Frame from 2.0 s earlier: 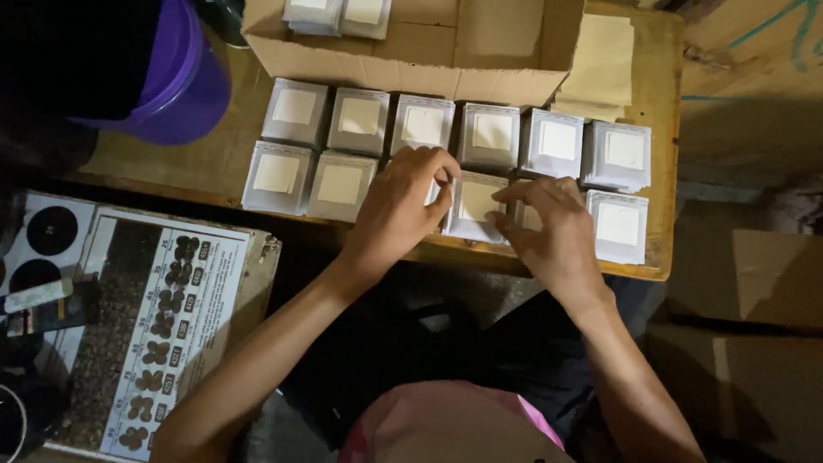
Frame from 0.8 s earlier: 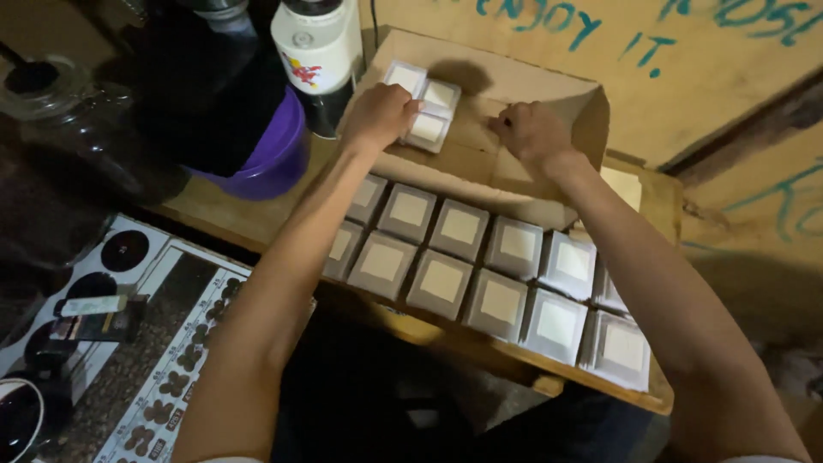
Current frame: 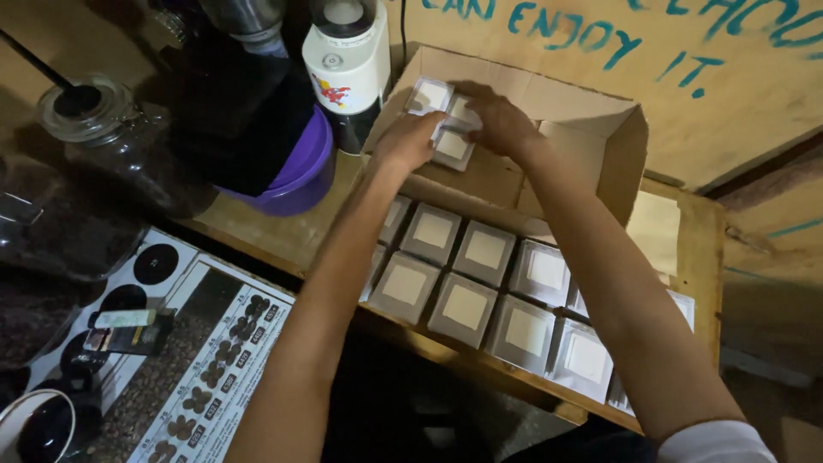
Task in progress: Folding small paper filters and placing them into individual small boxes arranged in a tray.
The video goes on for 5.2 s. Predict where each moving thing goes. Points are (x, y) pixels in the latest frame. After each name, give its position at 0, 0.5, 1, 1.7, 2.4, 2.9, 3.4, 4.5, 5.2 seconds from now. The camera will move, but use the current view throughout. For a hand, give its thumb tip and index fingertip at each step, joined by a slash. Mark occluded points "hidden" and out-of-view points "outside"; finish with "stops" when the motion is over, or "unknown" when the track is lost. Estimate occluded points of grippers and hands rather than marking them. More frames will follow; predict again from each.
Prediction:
white paper filter: (463, 111) (468, 117) (468, 119) (472, 102) (532, 153) (528, 170) (527, 174) (526, 165) (521, 172)
left hand: (423, 141)/(445, 116) (417, 145)/(435, 127) (424, 145)/(428, 138) (427, 143)/(427, 134) (497, 123)/(478, 133) (534, 154)/(533, 154) (537, 158)/(534, 155) (532, 145)/(521, 148) (521, 144)/(521, 154)
right hand: (468, 138)/(464, 113) (457, 133)/(454, 91) (449, 138)/(461, 99) (479, 103)/(482, 90) (540, 171)/(545, 155) (548, 166)/(551, 158) (545, 164)/(546, 159) (555, 151)/(554, 159) (549, 177)/(531, 167)

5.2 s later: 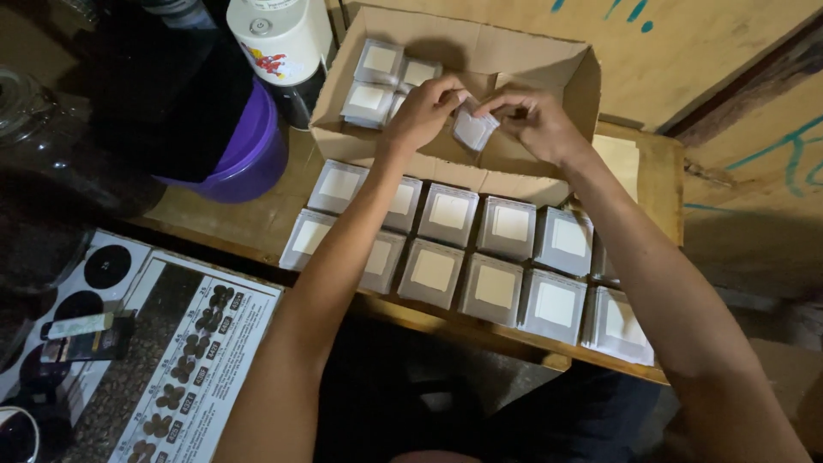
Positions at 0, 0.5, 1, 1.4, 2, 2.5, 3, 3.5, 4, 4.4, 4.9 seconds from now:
white paper filter: (475, 126) (478, 120) (473, 110) (473, 98) (480, 113) (462, 84) (455, 66) (477, 102) (485, 92) (486, 102) (472, 98)
left hand: (466, 94)/(467, 104) (478, 113)/(472, 107) (466, 96)/(460, 94) (462, 84)/(453, 87) (473, 109)/(461, 111) (456, 76)/(448, 78) (443, 63)/(425, 79) (477, 122)/(473, 106) (477, 104)/(474, 105) (479, 103)/(477, 92) (465, 95)/(458, 99)
right hand: (496, 124)/(476, 115) (488, 113)/(488, 109) (508, 87)/(503, 87) (518, 98)/(508, 90) (491, 99)/(491, 110) (504, 89)/(499, 107) (496, 119)/(486, 128) (487, 114)/(491, 113) (493, 105)/(496, 98) (481, 126)/(482, 111) (488, 119)/(490, 89)

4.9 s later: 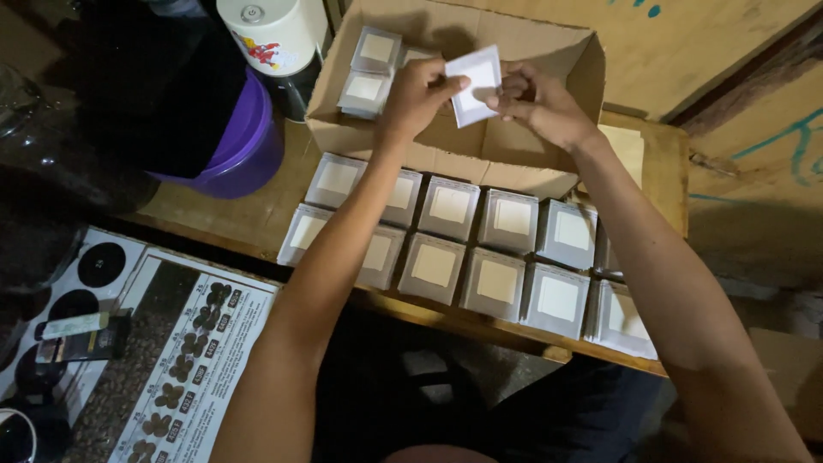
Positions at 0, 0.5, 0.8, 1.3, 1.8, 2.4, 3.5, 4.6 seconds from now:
white paper filter: (475, 86) (478, 77) (485, 83) (485, 96) (476, 103) (474, 104) (575, 99) (579, 231)
left hand: (468, 83)/(460, 87) (466, 72)/(455, 85) (478, 118)/(468, 99) (472, 112)/(471, 99) (464, 99)/(459, 101) (468, 97)/(466, 77) (480, 87)/(473, 75) (556, 228)/(555, 236)
right hand: (491, 108)/(493, 77) (492, 108)/(491, 101) (501, 84)/(505, 83) (498, 87)/(507, 75) (499, 100)/(501, 71) (489, 115)/(488, 111) (602, 101)/(622, 88) (600, 254)/(624, 222)

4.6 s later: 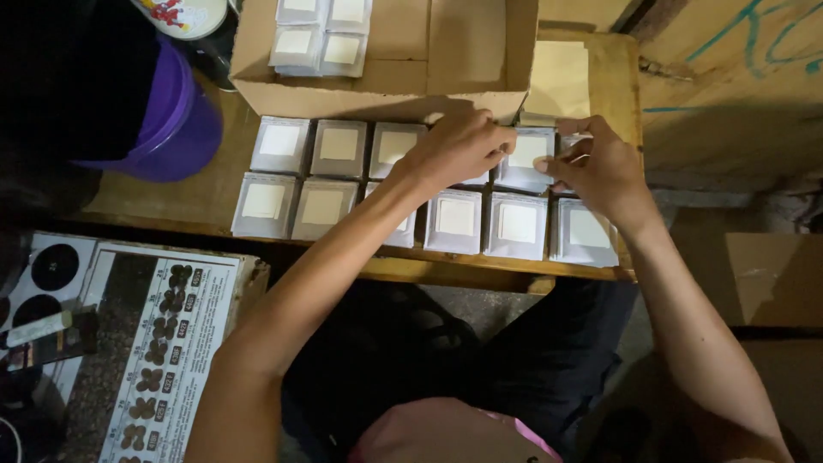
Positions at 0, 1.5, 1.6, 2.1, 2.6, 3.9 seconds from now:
white paper filter: (300, 4) (300, 4) (300, 4) (300, 4) outside outside
left hand: (497, 152)/(497, 161) (251, 37)/(273, 8) (255, 38)/(282, 11) (264, 40)/outside (255, 37)/outside (259, 28)/(263, 16)
right hand: (541, 170)/(561, 133) (394, 24)/(391, 19) (376, 30)/(369, 25) (298, 5)/outside (285, 9)/outside outside

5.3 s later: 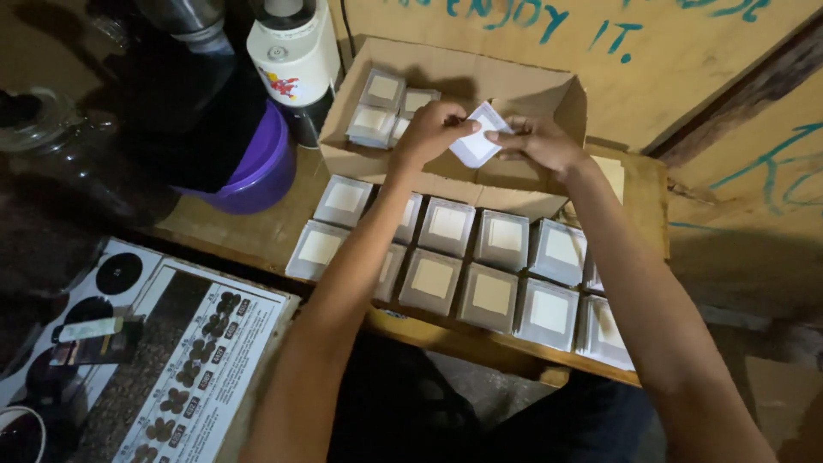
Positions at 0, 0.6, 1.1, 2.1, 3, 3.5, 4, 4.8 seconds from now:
white paper filter: (481, 136) (481, 145) (492, 144) (492, 151) (478, 123) (482, 126) (469, 104) (475, 123)
left hand: (480, 127)/(469, 123) (478, 150)/(474, 138) (481, 153)/(478, 151) (482, 161)/(480, 153) (474, 121)/(466, 120) (480, 127)/(480, 117) (468, 104)/(463, 93) (468, 124)/(454, 95)
right hand: (484, 138)/(492, 137) (491, 138)/(495, 133) (493, 132)/(498, 138) (497, 127)/(497, 131) (495, 120)/(497, 146) (485, 138)/(486, 118) (492, 135)/(491, 136) (490, 142)/(491, 126)

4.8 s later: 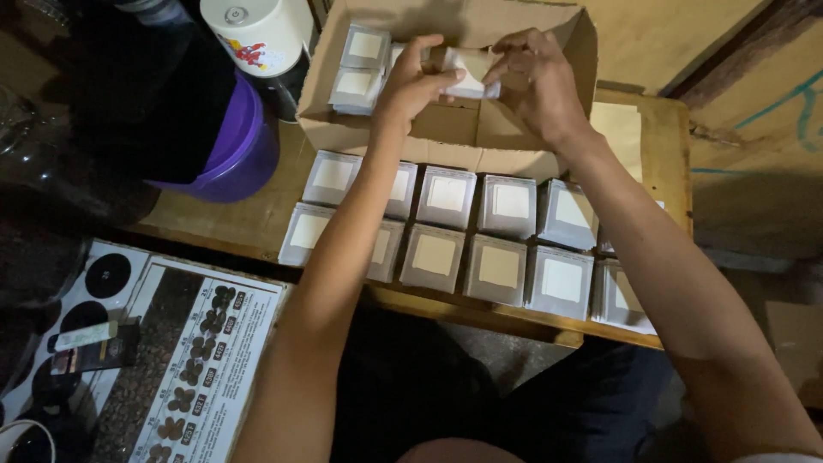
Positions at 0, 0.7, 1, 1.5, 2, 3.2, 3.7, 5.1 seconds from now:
white paper filter: (471, 75) (475, 75) (468, 68) (484, 65) (488, 68) (483, 76) (564, 66) (520, 209)
left hand: (463, 76)/(444, 42) (464, 72)/(464, 65) (459, 63)/(455, 53) (473, 109)/(476, 87) (482, 84)/(478, 73) (474, 87)/(469, 72) (456, 69)/(466, 69) (491, 201)/(500, 200)
right hand: (489, 95)/(489, 76) (496, 66)/(504, 96) (509, 49)/(506, 59) (495, 74)/(497, 77) (481, 109)/(478, 109) (488, 78)/(488, 82) (582, 70)/(594, 74) (538, 216)/(552, 184)

